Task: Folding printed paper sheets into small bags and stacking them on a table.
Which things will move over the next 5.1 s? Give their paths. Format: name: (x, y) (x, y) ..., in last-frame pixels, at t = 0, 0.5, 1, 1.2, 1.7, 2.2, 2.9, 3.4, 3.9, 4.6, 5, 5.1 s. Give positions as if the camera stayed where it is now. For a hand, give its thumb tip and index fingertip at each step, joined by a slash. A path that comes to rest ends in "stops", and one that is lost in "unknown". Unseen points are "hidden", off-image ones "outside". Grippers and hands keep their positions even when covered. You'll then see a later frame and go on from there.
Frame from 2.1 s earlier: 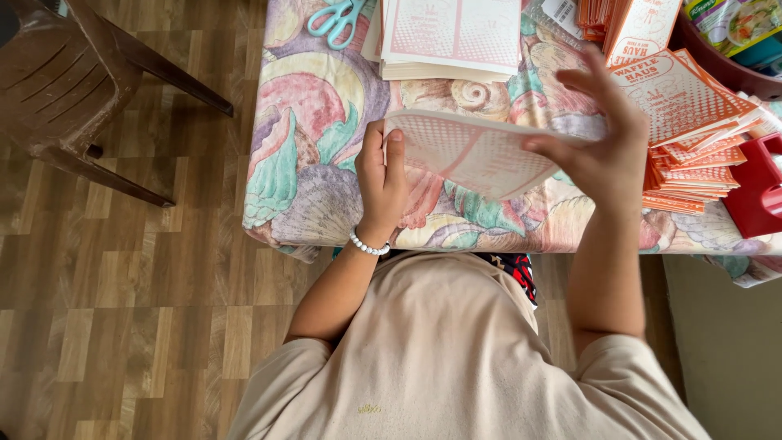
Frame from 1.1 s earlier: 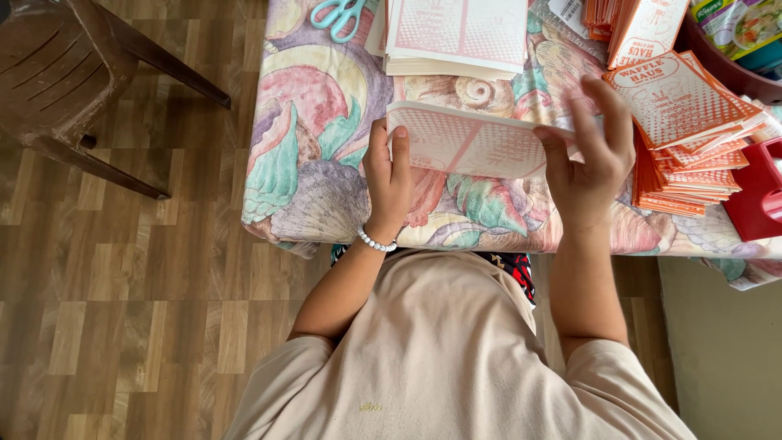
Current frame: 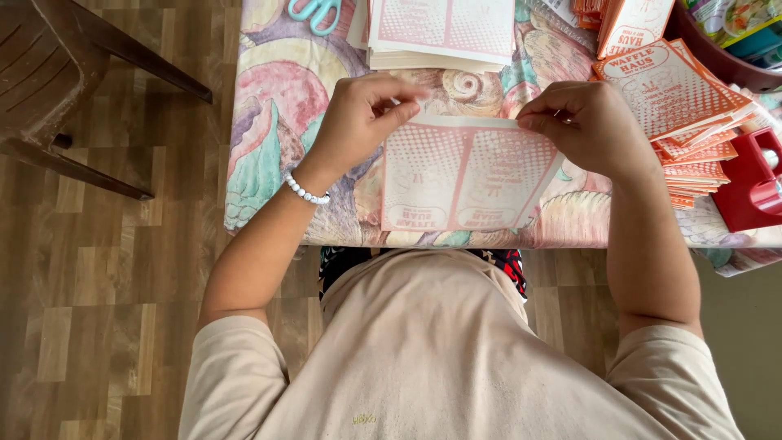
orange and white Waffle Haus printed paper: (464, 172) (474, 190) (455, 186) (456, 183) stops
left hand: (418, 109)/(426, 92) (409, 154)/(418, 146) (398, 134)/(402, 132) (395, 135)/(399, 131) (393, 131)/(405, 132) (403, 133)/(407, 137) (400, 131)/(408, 130) (394, 125)/(404, 126) (397, 127)/(390, 142) (406, 128)/(427, 118) (419, 165)/(439, 134) (420, 166)/(440, 135)
right hand: (526, 118)/(523, 120) (547, 144)/(547, 146) (483, 127)/(482, 124) (484, 119)/(481, 118) (494, 132)/(497, 139) (488, 137)/(452, 122) (487, 136)/(433, 130) (483, 138)/(433, 129) (486, 141)/(443, 126) (489, 136)/(445, 126) (485, 138)/(466, 125) (484, 139)/(465, 126)

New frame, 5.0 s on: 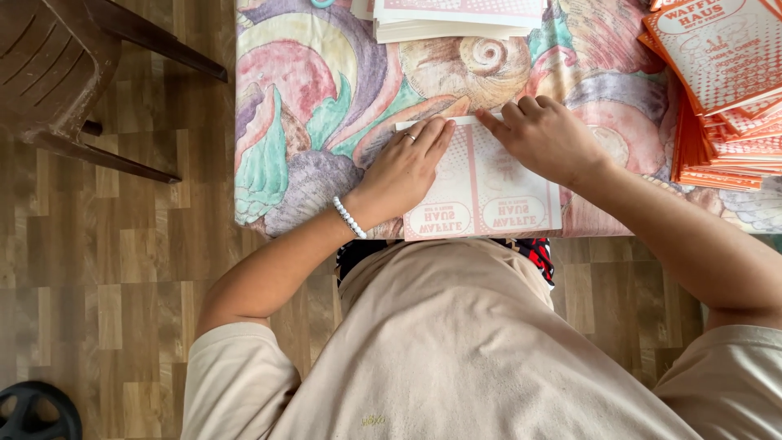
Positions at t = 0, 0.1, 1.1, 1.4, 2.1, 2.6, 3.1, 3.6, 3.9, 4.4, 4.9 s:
orange and white Waffle Haus printed paper: (477, 175) (477, 174) (478, 175) (478, 175) (477, 174) (480, 173) (481, 177) (535, 104) (510, 111) (497, 197) (471, 189)
left hand: (432, 160)/(454, 126) (433, 161)/(455, 126) (454, 149)/(479, 113) (455, 148)/(476, 115) (463, 149)/(495, 112) (461, 137)/(493, 113) (500, 121)/(525, 91) (472, 78)/(470, 83) (441, 123)/(440, 84) (422, 149)/(434, 167) (421, 146)/(426, 153)
right hand: (508, 127)/(485, 112) (506, 127)/(484, 113) (526, 122)/(529, 128) (528, 123)/(528, 128) (547, 116)/(538, 116) (595, 117)/(561, 116) (608, 169)/(609, 139) (609, 142)/(688, 45) (550, 115)/(640, 57) (546, 149)/(652, 81) (417, 113)/(421, 110)

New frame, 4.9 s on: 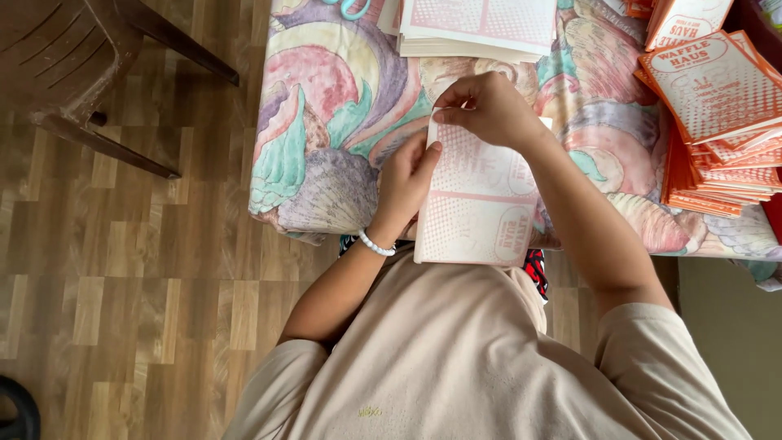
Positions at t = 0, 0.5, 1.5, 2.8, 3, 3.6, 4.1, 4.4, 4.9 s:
left hand: (439, 144)/(442, 153) (416, 150)/(417, 127) (413, 136)/(413, 111) (423, 119)/(437, 112) (417, 130)/(429, 126) (413, 147)/(426, 122) (423, 139)/(431, 123) (425, 139)/(447, 106) (435, 154)/(438, 133)
right hand: (435, 117)/(438, 114) (427, 115)/(425, 111) (431, 120)/(422, 118) (472, 126)/(463, 128) (462, 129)/(470, 138) (457, 129)/(459, 128) (455, 123)/(462, 124) (455, 124)/(463, 125) (481, 121)/(485, 124)

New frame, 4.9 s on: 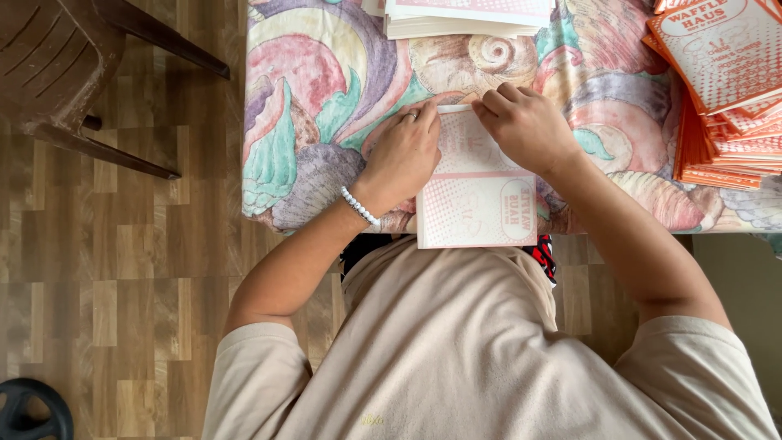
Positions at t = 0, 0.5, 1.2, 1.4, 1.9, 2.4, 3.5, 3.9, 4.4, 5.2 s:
left hand: (434, 144)/(436, 121) (438, 138)/(449, 107) (457, 141)/(472, 95) (459, 141)/(472, 95) (463, 130)/(464, 124) (454, 134)/(470, 110) (463, 132)/(482, 104) (458, 137)/(482, 106) (456, 138)/(484, 106) (465, 130)/(470, 101)
right hand: (481, 106)/(485, 108) (484, 113)/(491, 122) (511, 108)/(505, 110) (512, 108)/(507, 113) (519, 108)/(521, 121) (516, 113)/(523, 129) (517, 115)/(510, 97) (512, 120)/(510, 111) (512, 116)/(512, 114) (566, 131)/(555, 92)

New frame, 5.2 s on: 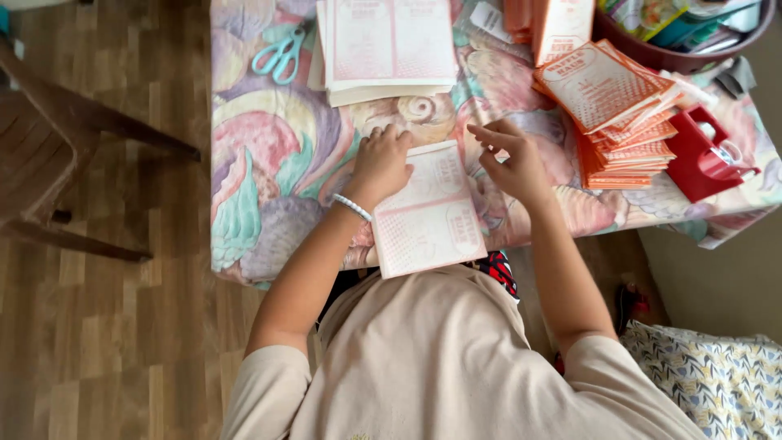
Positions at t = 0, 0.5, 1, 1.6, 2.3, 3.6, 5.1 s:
orange and white Waffle Haus printed paper: (422, 207) (431, 186) (446, 177) (452, 229) (452, 199) (457, 215) (442, 162)
left hand: (409, 169)/(408, 145) (412, 157)/(363, 97) (383, 187)/(383, 176) (389, 191)/(389, 187) (416, 207)/(400, 188) (414, 197)/(394, 154) (402, 193)/(408, 167)
right hand: (486, 157)/(469, 127) (460, 174)/(475, 136) (478, 165)/(504, 125) (570, 240)/(531, 143) (447, 186)/(462, 108) (483, 174)/(486, 166) (421, 189)/(426, 193)

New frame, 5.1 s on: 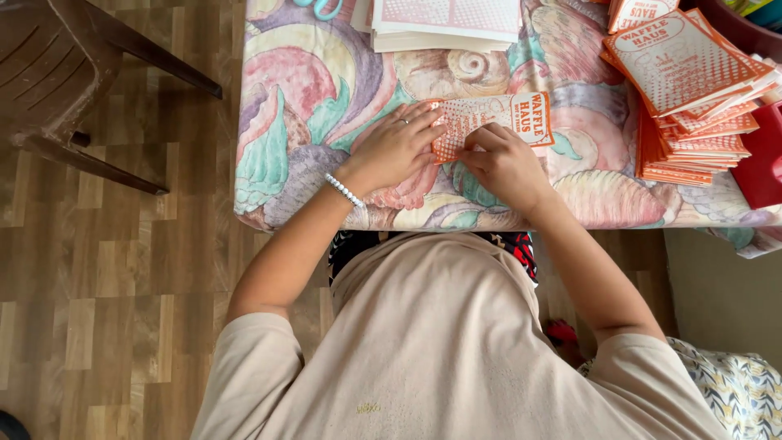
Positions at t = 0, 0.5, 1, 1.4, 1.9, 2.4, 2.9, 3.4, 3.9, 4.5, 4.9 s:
orange and white Waffle Haus printed paper: (487, 127) (485, 127) (486, 127) (486, 126) (486, 126) (480, 125) (484, 125) (485, 124) (484, 124) (485, 117) (494, 52)
left hand: (438, 157)/(449, 129) (443, 158)/(449, 129) (438, 165)/(446, 131) (440, 162)/(448, 127) (441, 159)/(442, 130) (439, 159)/(438, 129) (439, 159)/(438, 129) (440, 161)/(442, 129) (435, 156)/(437, 126) (447, 118)/(445, 104) (471, 93)/(476, 77)
right hand: (461, 154)/(465, 160) (466, 159)/(465, 154) (491, 155)/(482, 161) (498, 158)/(481, 157) (483, 146)/(473, 122) (478, 108)/(480, 96) (488, 161)/(490, 141) (507, 154)/(496, 154) (481, 108)/(482, 92) (435, 173)/(461, 123) (502, 116)/(495, 111)

